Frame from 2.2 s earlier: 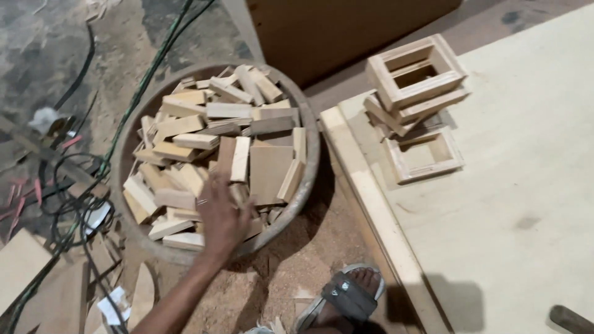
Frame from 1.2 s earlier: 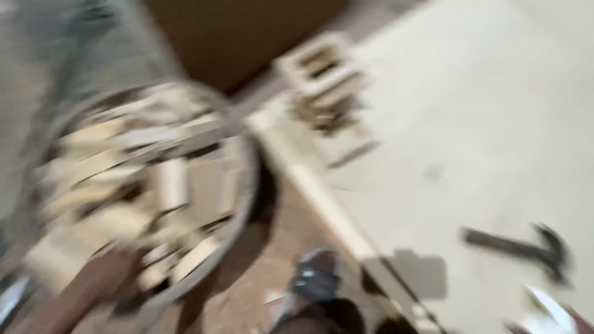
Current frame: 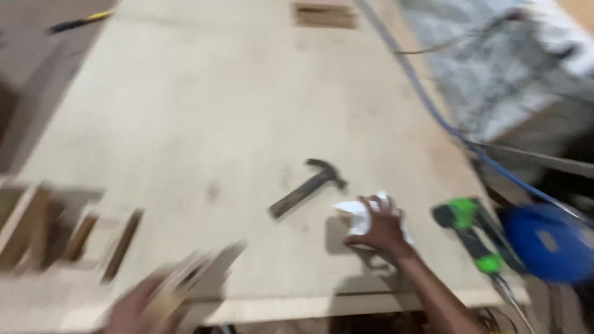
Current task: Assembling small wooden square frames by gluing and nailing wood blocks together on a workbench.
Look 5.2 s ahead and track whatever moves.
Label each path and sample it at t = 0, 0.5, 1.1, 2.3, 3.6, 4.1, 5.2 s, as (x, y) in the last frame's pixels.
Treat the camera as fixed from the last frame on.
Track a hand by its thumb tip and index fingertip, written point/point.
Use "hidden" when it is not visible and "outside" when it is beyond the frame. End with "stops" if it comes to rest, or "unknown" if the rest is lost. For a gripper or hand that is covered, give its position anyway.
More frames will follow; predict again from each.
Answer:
white plastic glue bag: (369, 218) (365, 218) (362, 236) (326, 282) (387, 203) stops
yellowish wood block: (176, 288) (226, 237) (226, 237) (226, 237) (226, 237) (220, 234) (248, 281)
pale wood block: hidden (271, 244) (271, 244) (287, 283) (298, 272) (311, 259) (298, 262)
pinkish wood block: (197, 269) (249, 222) stops
left hand: (238, 246)/(237, 225) (222, 251)/(202, 206) (238, 272)/(212, 236) (281, 296)/(291, 268) (289, 283)/(275, 236) (227, 237)/(227, 218) (239, 259)/(267, 259)
right hand: (338, 240)/(357, 198) (343, 245)/(357, 198) (352, 230)/(352, 221) (309, 300)/(309, 287) (300, 277)/(290, 269) (314, 265)/(305, 244) (295, 281)/(295, 257)

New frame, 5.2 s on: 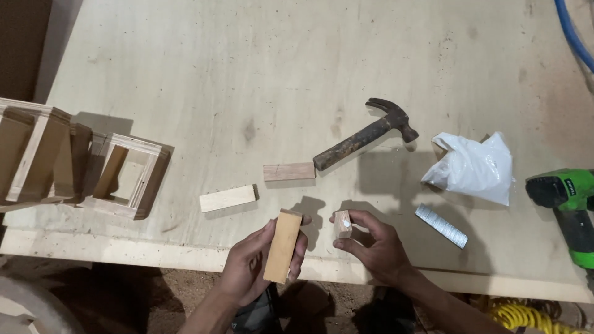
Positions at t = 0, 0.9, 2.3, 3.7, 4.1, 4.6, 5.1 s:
green pneumatic nail gun: (570, 209) (570, 209) (570, 209) (570, 209) (570, 209) (570, 209) outside
yellowish wood block: (283, 246) (273, 247) (337, 235) (336, 233) (339, 233) stops
left hand: (274, 220)/(307, 222) (268, 241)/(279, 236) (344, 249)/(340, 222) (340, 246)/(339, 219) (342, 246)/(336, 225) (343, 245)/(341, 222) (346, 245)/(342, 223)
right hand: (337, 245)/(340, 218) (338, 244)/(339, 217) (349, 233)/(338, 215) (368, 283)/(353, 250) (373, 273)/(356, 215) (362, 289)/(353, 230) (518, 213)/(574, 184)

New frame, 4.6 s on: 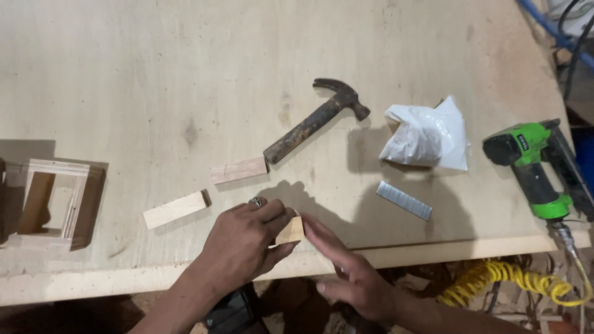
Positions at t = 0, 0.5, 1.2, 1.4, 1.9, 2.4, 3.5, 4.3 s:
green pneumatic nail gun: (531, 167) (551, 165) (567, 173) (550, 194) (484, 198) (416, 192) (427, 214) (372, 245)
yellowish wood block: (289, 231) (296, 227) (290, 231) (288, 230) (290, 231) (293, 229) (292, 227) (301, 227)
right hand: (318, 286)/(305, 225) (476, 178)/(525, 142) (547, 185)/(568, 183) (528, 217)/(546, 239) (469, 240)/(455, 217) (410, 235)/(393, 210) (417, 259)/(401, 189) (398, 274)/(376, 236)

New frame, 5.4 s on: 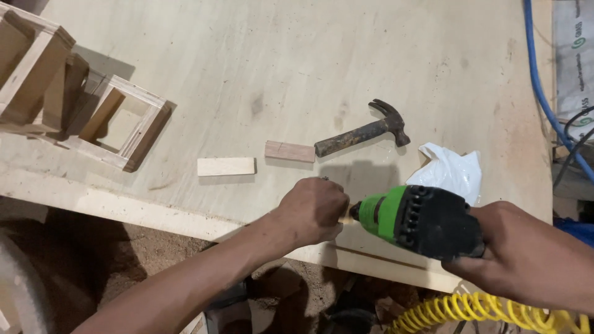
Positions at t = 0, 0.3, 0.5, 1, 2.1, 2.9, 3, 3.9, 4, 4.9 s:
white plastic glue bag: (448, 173) (448, 173) (448, 173) (448, 173) (448, 173) (446, 177) (445, 179) (378, 220) (376, 221) (440, 174)
green pneumatic nail gun: (418, 221) (416, 216) (416, 216) (414, 210) (506, 209) (511, 224) stops
yellowish wood block: (345, 219) (345, 220) (345, 219) (344, 219) (308, 176) (265, 158) stops
pale wood block: hidden hidden hidden hidden (283, 210) (302, 161) stops
pale wood block: (226, 167) (226, 167) (226, 167) (226, 167) (226, 167) (230, 166) (235, 166) (332, 206) (336, 206) (300, 218)
left hand: (329, 218)/(326, 222) (328, 217)/(327, 222) (328, 216)/(325, 224) (325, 213)/(321, 226) (305, 185)/(301, 178) (252, 190)/(225, 156) (250, 183)/(227, 148) (334, 211)/(340, 190) (338, 210)/(346, 194) (300, 220)/(307, 189)
right hand: (444, 257)/(473, 257) (442, 255)/(468, 256) (447, 254)/(473, 255) (445, 250)/(471, 252) (489, 222)/(514, 215) (415, 174)/(441, 149) (423, 177)/(437, 157) (367, 221)/(364, 207) (358, 230)/(362, 214) (405, 171)/(429, 160)

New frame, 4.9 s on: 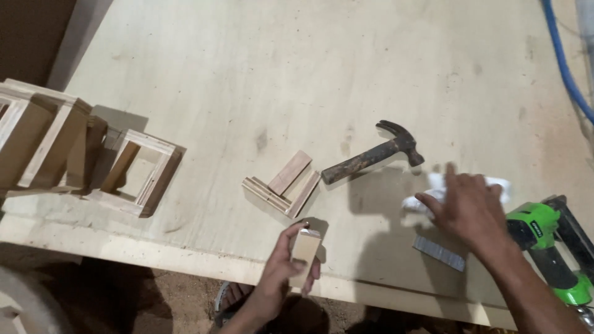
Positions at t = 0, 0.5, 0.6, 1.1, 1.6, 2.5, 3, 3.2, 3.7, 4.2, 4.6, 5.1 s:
white plastic glue bag: (457, 195) (467, 203) stops
yellowish wood block: (266, 196) (266, 196) (266, 196) (246, 186) (274, 222) (341, 243) (337, 240) (338, 239) (338, 245) stops
pale wood block: (304, 195) (304, 195) (304, 195) (255, 232) (291, 268) hidden hidden hidden hidden hidden hidden hidden
pale wood block: (304, 256) (355, 256) (372, 248) (398, 257) (362, 235) (354, 244) (349, 243) (349, 242) (348, 244) stops
left hand: (302, 261)/(309, 225) (348, 291)/(341, 227) (343, 267)/(347, 224) (257, 203)/(253, 165) (282, 230)/(294, 220) (356, 264)/(352, 222) (356, 261)/(355, 222) (357, 261)/(357, 220) (359, 259)/(357, 225) (356, 260)/(358, 230) stops
right hand: (415, 197)/(440, 182) (341, 260)/(338, 240) (360, 253)/(354, 227) (409, 259)/(377, 239) (351, 252)/(351, 226) (336, 246)/(343, 225) (339, 250)/(345, 224) (339, 250)/(346, 225) (341, 249)/(347, 225) (340, 251)/(348, 226) stops

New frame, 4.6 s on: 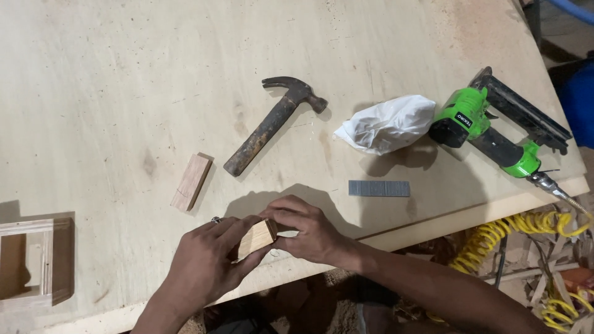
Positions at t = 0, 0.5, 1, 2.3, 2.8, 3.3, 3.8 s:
green pneumatic nail gun: (489, 129) (489, 129) (489, 129) (504, 109) (354, 198) (298, 221) (300, 206)
yellowish wood block: (256, 238) (256, 238) (257, 237) (267, 230) stops
left hand: (270, 249)/(260, 217) (274, 247)/(261, 215) (273, 246)/(258, 218) (276, 244)/(260, 226) (274, 245)/(257, 234) (273, 243)/(249, 247) (274, 243)/(251, 247)
right hand: (264, 240)/(260, 213) (264, 242)/(262, 216) (265, 242)/(260, 215) (494, 142)/(524, 110) (365, 268)/(330, 223) (284, 291)/(254, 239) (303, 269)/(284, 244)

